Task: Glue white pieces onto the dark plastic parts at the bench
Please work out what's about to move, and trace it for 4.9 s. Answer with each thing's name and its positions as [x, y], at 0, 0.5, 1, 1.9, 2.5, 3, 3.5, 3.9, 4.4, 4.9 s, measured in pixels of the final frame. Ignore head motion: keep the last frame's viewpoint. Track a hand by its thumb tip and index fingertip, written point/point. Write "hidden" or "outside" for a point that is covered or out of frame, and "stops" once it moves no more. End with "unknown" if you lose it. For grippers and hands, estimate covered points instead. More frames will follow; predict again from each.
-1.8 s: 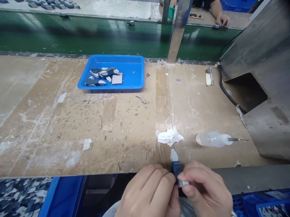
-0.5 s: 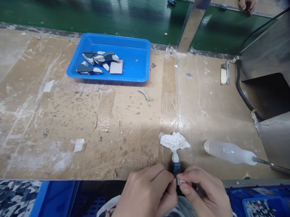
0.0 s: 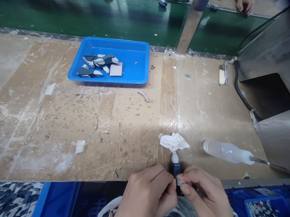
dark blue plastic part with white pieces: [177, 169] [177, 169] [176, 169] [177, 169] [176, 172] [178, 176] [177, 177] [175, 174] [176, 207] outside
left hand: [169, 183]/[171, 198] [166, 181]/[170, 188] [164, 185]/[172, 196] [167, 183]/[173, 195] [166, 184]/[171, 191] unknown
right hand: [181, 187]/[179, 185] [184, 187]/[181, 186] [182, 190]/[181, 188] [183, 185]/[182, 185] [182, 197]/[178, 191] [186, 198]/[180, 192] [187, 197]/[181, 192] [184, 193]/[179, 187] unknown

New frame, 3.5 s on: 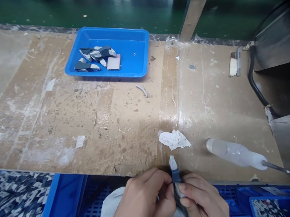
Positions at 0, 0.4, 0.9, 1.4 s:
dark blue plastic part with white pieces: [175, 175] [174, 172] [170, 212] outside
left hand: [160, 186]/[169, 194] [170, 185]/[170, 196] [170, 193]/[168, 209] outside
right hand: [184, 198]/[179, 192] [182, 193]/[177, 186] unknown

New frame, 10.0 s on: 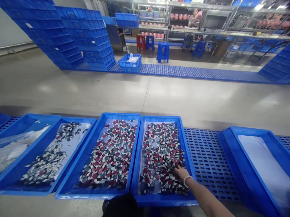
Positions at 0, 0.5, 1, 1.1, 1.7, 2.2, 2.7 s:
right hand: [176, 177]/[175, 171] [177, 166]/[178, 163] [173, 166]/[173, 163] [171, 169]/[171, 163] unknown

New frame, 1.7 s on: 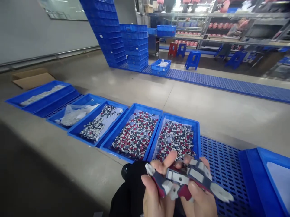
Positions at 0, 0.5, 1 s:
handful of red, grey and white plastic parts: [187, 180] outside outside
left hand: [143, 175]/[162, 176] outside outside/[126, 216]
right hand: [191, 182]/[196, 162] outside outside

